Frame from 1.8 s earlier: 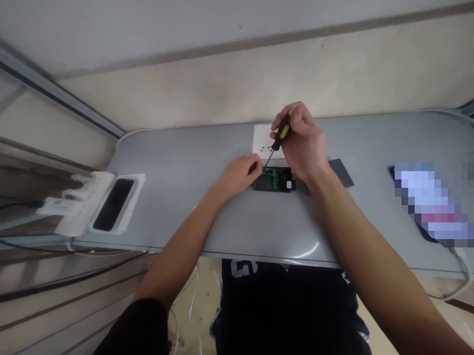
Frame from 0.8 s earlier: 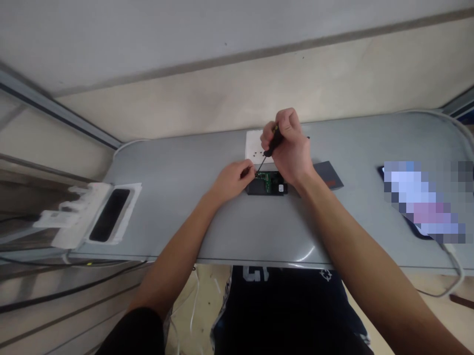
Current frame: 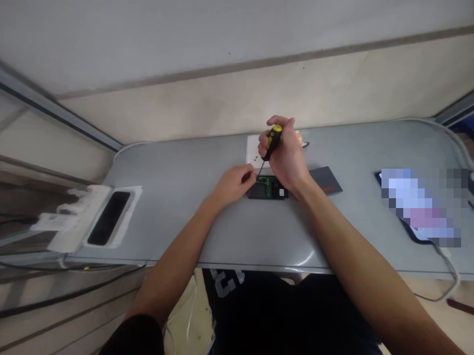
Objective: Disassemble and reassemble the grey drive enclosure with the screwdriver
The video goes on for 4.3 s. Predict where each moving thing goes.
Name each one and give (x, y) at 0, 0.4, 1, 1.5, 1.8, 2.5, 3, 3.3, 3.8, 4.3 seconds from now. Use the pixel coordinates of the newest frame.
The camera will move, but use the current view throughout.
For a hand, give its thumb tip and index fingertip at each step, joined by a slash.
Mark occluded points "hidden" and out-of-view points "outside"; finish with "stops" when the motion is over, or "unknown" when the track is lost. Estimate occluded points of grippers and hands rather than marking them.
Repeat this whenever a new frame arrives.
black and yellow screwdriver: (271, 146) (270, 147) (275, 144) (323, 126) (348, 125) (325, 178) (328, 198) (340, 208) (335, 214) (334, 214)
green circuit board: (273, 187) (273, 187) (273, 187) (273, 187) (273, 187) (275, 182) (289, 210) (290, 224) (285, 216) (285, 216)
grey enclosure lid with red lettering: (324, 181) (324, 181) (324, 181) (324, 181) (324, 181) (324, 181) (324, 181) (324, 181) (314, 187) (310, 186)
left hand: (255, 176)/(252, 182) (255, 175)/(252, 182) (256, 175)/(256, 178) (264, 167)/(267, 168) (277, 156)/(277, 157) (280, 194)/(285, 169) (295, 219)/(308, 195) (300, 235)/(307, 211) (251, 195)/(257, 187) (246, 192)/(245, 172)
right hand: (294, 112)/(271, 129) (295, 112)/(268, 131) (307, 109)/(276, 133) (386, 83)/(331, 111) (403, 82)/(352, 111) (316, 181)/(309, 172) (315, 198)/(312, 192) (330, 208)/(325, 196) (326, 211)/(320, 191) (325, 212)/(317, 191)

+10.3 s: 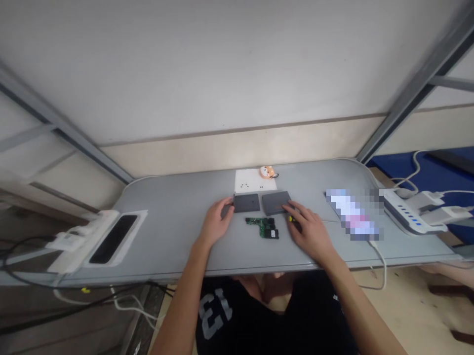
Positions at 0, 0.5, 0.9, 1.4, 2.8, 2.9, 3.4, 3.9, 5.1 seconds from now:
right hand: (291, 221)/(283, 207) (292, 221)/(286, 207) (291, 223)/(281, 208) (291, 222)/(284, 211) (292, 223)/(284, 216) (292, 223)/(284, 216) (292, 222)/(284, 211) (293, 222)/(286, 212) (282, 231)/(276, 218)

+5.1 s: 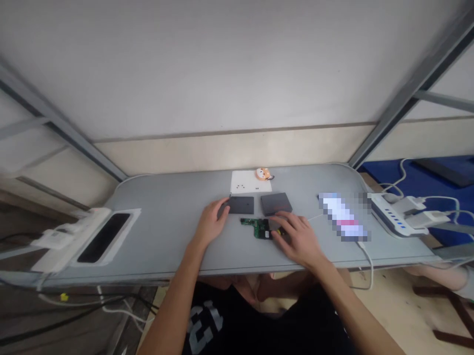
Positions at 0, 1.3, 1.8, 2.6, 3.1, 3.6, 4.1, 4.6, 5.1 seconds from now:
black and yellow screwdriver: (287, 230) (260, 207) (261, 208) (276, 161) (270, 177) (259, 186) (250, 188) stops
green circuit board: (258, 227) (244, 207) (243, 209) (249, 208) stops
left hand: (228, 207)/(229, 199) (225, 209)/(228, 200) (240, 221)/(238, 196) (253, 219)/(259, 200) (233, 196)/(239, 195) (227, 197)/(233, 198) stops
right hand: (275, 233)/(271, 219) (248, 214)/(246, 208) (246, 219)/(245, 212) (281, 151)/(274, 154) (275, 168)/(270, 174) (253, 184)/(252, 185) (249, 184)/(249, 187) stops

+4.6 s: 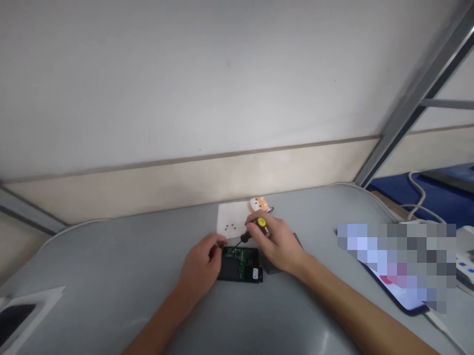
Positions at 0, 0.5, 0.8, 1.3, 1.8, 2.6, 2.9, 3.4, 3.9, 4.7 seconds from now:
black and yellow screwdriver: (250, 232) (248, 237) (249, 236) (246, 239) (267, 224) (270, 214) (271, 214) (278, 221) (279, 229) (276, 231)
left hand: (216, 246)/(227, 245) (215, 247)/(227, 247) (215, 246)/(226, 244) (216, 246)/(227, 245) (243, 265)/(248, 252) (250, 275)/(255, 251) (251, 277)/(255, 252) (249, 273)/(251, 256) (244, 261)/(244, 246) (243, 254)/(245, 258)
right hand: (246, 226)/(247, 228) (245, 232)/(245, 234) (247, 229)/(246, 232) (242, 234)/(242, 235) (268, 209)/(266, 217) (270, 204)/(271, 209) (270, 204)/(271, 209) (284, 207)/(279, 214) (289, 214)/(278, 223) (285, 209)/(275, 222)

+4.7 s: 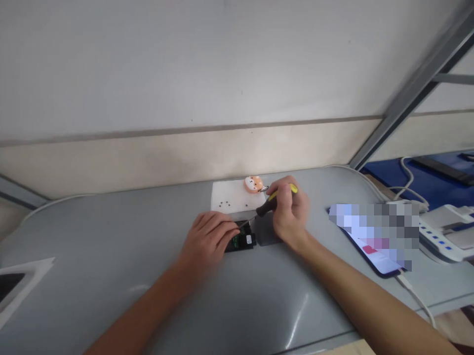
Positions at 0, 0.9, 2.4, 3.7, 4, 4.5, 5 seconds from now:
black and yellow screwdriver: (270, 205) (268, 206) (264, 213) (258, 211) (255, 209) (253, 205) (255, 202)
left hand: (235, 228)/(237, 231) (243, 235)/(239, 225) (247, 245)/(248, 220) (247, 245)/(241, 239) (247, 245)/(239, 240) (246, 250)/(244, 235) (247, 248)/(242, 236)
right hand: (281, 183)/(269, 197) (277, 187)/(266, 199) (264, 198)/(262, 209) (252, 197)/(256, 207) (248, 198)/(254, 208) (247, 195)/(247, 208) (254, 188)/(247, 194)

